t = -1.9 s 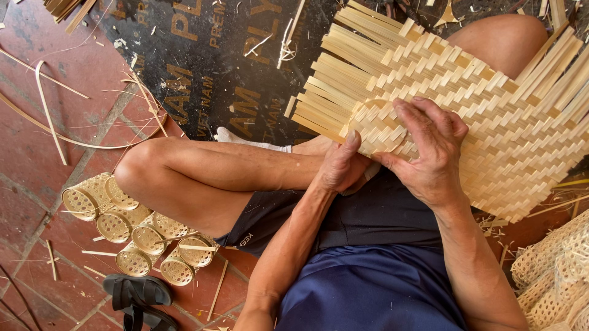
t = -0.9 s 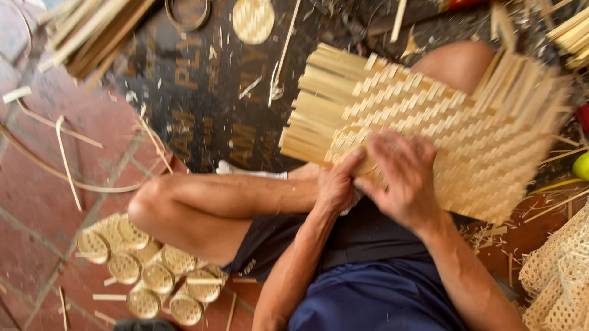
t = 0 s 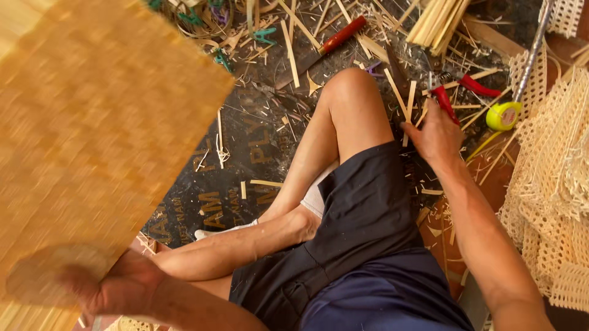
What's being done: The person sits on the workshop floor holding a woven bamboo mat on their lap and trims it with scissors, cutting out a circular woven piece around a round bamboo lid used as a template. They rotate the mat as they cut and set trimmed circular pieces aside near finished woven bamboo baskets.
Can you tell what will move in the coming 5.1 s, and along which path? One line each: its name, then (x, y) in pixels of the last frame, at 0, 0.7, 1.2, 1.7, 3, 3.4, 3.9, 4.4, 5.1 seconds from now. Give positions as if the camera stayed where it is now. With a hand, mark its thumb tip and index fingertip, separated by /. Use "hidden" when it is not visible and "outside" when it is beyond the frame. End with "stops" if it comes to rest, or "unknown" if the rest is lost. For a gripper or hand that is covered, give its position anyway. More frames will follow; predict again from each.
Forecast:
woven bamboo mat: (92, 138) (117, 132) (167, 121) (199, 75) (204, 128) (201, 131) (209, 142) (214, 148) (194, 150)
round woven bamboo lid template: (57, 274) (82, 260) (137, 207) (177, 160) (203, 188) (203, 195) (204, 205) (204, 207) (201, 223)
large black scissors: (399, 78) (399, 78) (396, 84) (367, 163) (259, 189) (260, 188) (262, 193) (253, 200) (252, 205)
flat bamboo strip: (409, 112) (498, 62) hidden hidden hidden hidden hidden hidden hidden
left hand: (58, 279)/(31, 249) (90, 250)/(68, 221) (137, 210)/(127, 187) (173, 167)/(175, 151) (202, 194)/(202, 182) (201, 204)/(198, 190) (205, 210)/(197, 198) (204, 208)/(200, 198) (200, 228)/(191, 214)
right hand: (405, 123)/(430, 101) (501, 91)/(502, 77) (403, 107)/(404, 90) (367, 183)/(355, 152) (268, 223)/(257, 201) (271, 227)/(257, 206) (280, 229)/(269, 212) (284, 236)/(260, 215) (274, 232)/(266, 220)

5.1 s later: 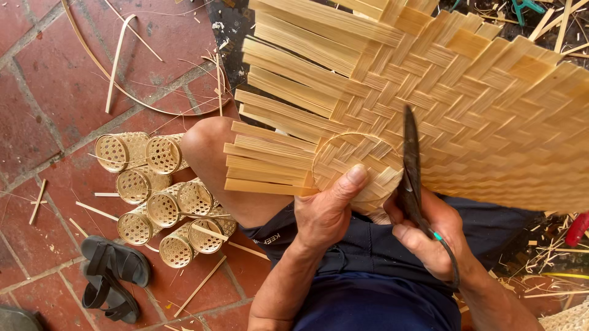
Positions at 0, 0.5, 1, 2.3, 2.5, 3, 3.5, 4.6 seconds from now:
woven bamboo mat: (437, 101) (409, 99) (398, 104) (398, 88) (395, 86) (402, 96) (429, 109) (275, 16)
round woven bamboo lid template: (357, 168) (341, 170) (331, 176) (324, 165) (322, 166) (324, 175) (327, 185) (255, 109)
large black scissors: (412, 195) (405, 187) (398, 185) (405, 157) (409, 157) (414, 158) (414, 159) (370, 69)
left hand: (356, 174)/(351, 150) (341, 174)/(336, 145) (331, 181)/(328, 149) (321, 176)/(330, 135) (316, 178)/(327, 137) (320, 187)/(337, 141) (325, 200)/(349, 160) (257, 123)/(271, 86)
right hand: (398, 230)/(393, 210) (403, 226)/(390, 198) (409, 225)/(388, 188) (428, 194)/(397, 147) (427, 192)/(395, 144) (436, 188)/(400, 149) (428, 187)/(396, 145) (388, 91)/(353, 81)

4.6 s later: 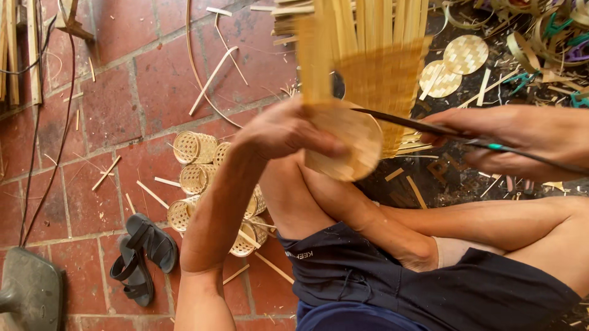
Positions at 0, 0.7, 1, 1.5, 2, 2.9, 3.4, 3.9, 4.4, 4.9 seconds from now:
woven bamboo mat: (379, 78) (386, 117) stops
round woven bamboo lid template: (344, 143) (452, 166) (453, 185) (417, 165) (438, 190) (437, 197) (434, 206) (435, 206) (435, 211) (433, 217)
large black scissors: (442, 132) (587, 167) (574, 215) (492, 225) (465, 224) (467, 229) (470, 231) (470, 232) (472, 234) (467, 233)
circular woven bamboo piece: (341, 138) (453, 161) (454, 179) (417, 162) (437, 186) (436, 193) (435, 202) (436, 203) (435, 208) (434, 213)
left hand: (345, 153)/(360, 128) (409, 186)/(448, 151) (460, 194)/(463, 185) (420, 168)/(415, 150) (447, 192)/(446, 183) (446, 202)/(447, 191) (441, 211)/(445, 201) (444, 212)/(448, 202) (443, 218)/(447, 206) (440, 229)/(448, 216)
right hand: (456, 154)/(423, 138) (473, 181)/(509, 158) (474, 203)/(511, 192) (452, 226)/(473, 197) (432, 235)/(445, 206) (439, 243)/(447, 216) (444, 254)/(447, 219) (447, 258)/(448, 227) (454, 261)/(453, 231) (463, 270)/(457, 235)

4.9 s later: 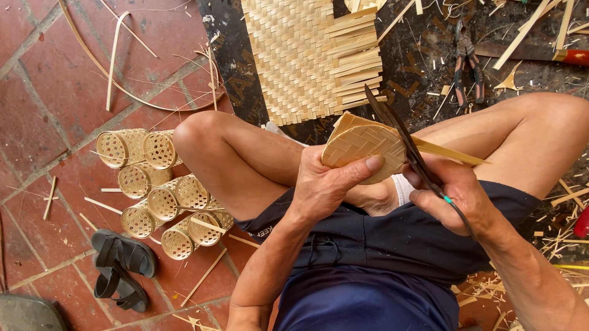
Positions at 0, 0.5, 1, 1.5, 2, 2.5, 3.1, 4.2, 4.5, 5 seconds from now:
round woven bamboo lid template: (364, 154) (366, 162) (357, 169) (360, 177) (356, 182) (346, 185) (338, 171) (357, 155) (371, 112) (447, 69)
large black scissors: (414, 158) (414, 162) (412, 168) (417, 172) (417, 174) (408, 171) (408, 162) (395, 122) (426, 80) (512, 68)
circular woven bamboo piece: (364, 149) (366, 157) (357, 163) (361, 173) (357, 179) (344, 182) (335, 170) (355, 154) (366, 114) outside
left hand: (373, 164)/(380, 148) (373, 174)/(382, 158) (366, 180)/(374, 166) (365, 191)/(372, 181) (358, 197)/(352, 184) (344, 198)/(349, 175) (335, 191)/(348, 162) (363, 161)/(369, 144) (355, 116)/(368, 98) outside
right hand: (416, 198)/(405, 163) (421, 199)/(404, 159) (415, 196)/(396, 155) (422, 196)/(407, 168) (427, 199)/(401, 161) (423, 192)/(396, 154) (425, 189)/(394, 157) (378, 163)/(380, 131) (395, 112)/(402, 94) (467, 78)/(480, 65)

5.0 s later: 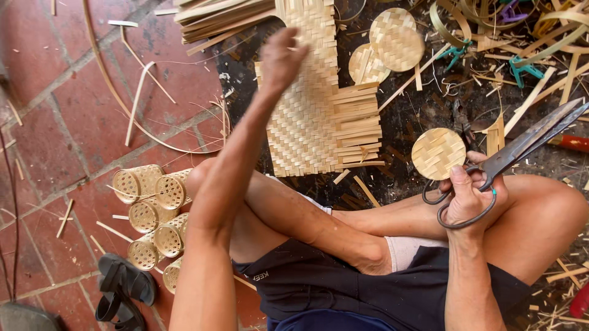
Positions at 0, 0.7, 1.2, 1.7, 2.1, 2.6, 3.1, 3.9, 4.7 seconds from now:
woven bamboo mat: (308, 99) (311, 77) (458, 199) (468, 232) (468, 234) (458, 235) (455, 235) (422, 135) (432, 156)
round woven bamboo lid template: (438, 154) (435, 155) (471, 279) (404, 262) (404, 261) (401, 262) (401, 264) (358, 213) (370, 231)
large black scissors: (497, 164) (497, 166) (562, 309) (438, 256) (436, 258) (429, 257) (427, 262) (403, 301) (405, 276)
left hand: (318, 37)/(303, 16) (252, 78)/(258, 65) (374, 254)/(392, 227) (373, 248)/(399, 245) (389, 280)/(401, 256) (389, 285)/(399, 255) (400, 268)/(406, 253) (351, 222)/(354, 190) (363, 238)/(362, 212)
right hand: (456, 166)/(469, 154) (454, 170)/(466, 153) (509, 305)/(525, 277) (422, 273)/(433, 260) (421, 270)/(437, 263) (418, 271)/(433, 264) (417, 273)/(432, 265) (378, 314)/(391, 280) (376, 283)/(377, 263)

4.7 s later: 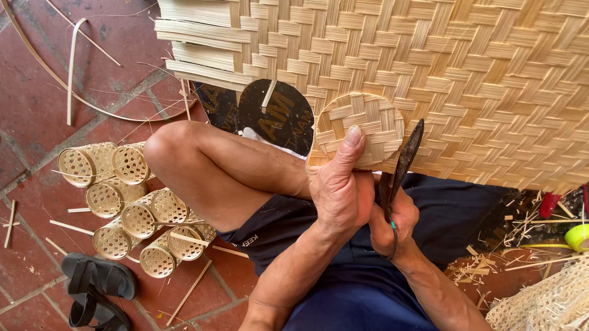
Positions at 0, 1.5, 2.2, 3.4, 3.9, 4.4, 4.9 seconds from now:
woven bamboo mat: (405, 74) (405, 95) (370, 91) (352, 92) (365, 88) (387, 90) (422, 102)
round woven bamboo lid template: (360, 130) (353, 156) (327, 164) (315, 183) (311, 190) (312, 194) (320, 196)
large black scissors: (396, 184) (387, 192) (368, 193) (364, 194) (362, 196) (366, 195) (382, 191)
left hand: (354, 136)/(348, 114) (348, 160)/(347, 143) (324, 164)/(321, 147) (312, 185)/(314, 164) (310, 194)/(313, 170) (314, 201)/(318, 178) (321, 205)/(332, 178)
right hand: (369, 198)/(367, 179) (363, 216)/(360, 201) (363, 226)/(353, 220) (365, 231)/(346, 202) (369, 231)/(355, 211) (372, 226)/(353, 194) (390, 220)/(367, 186)

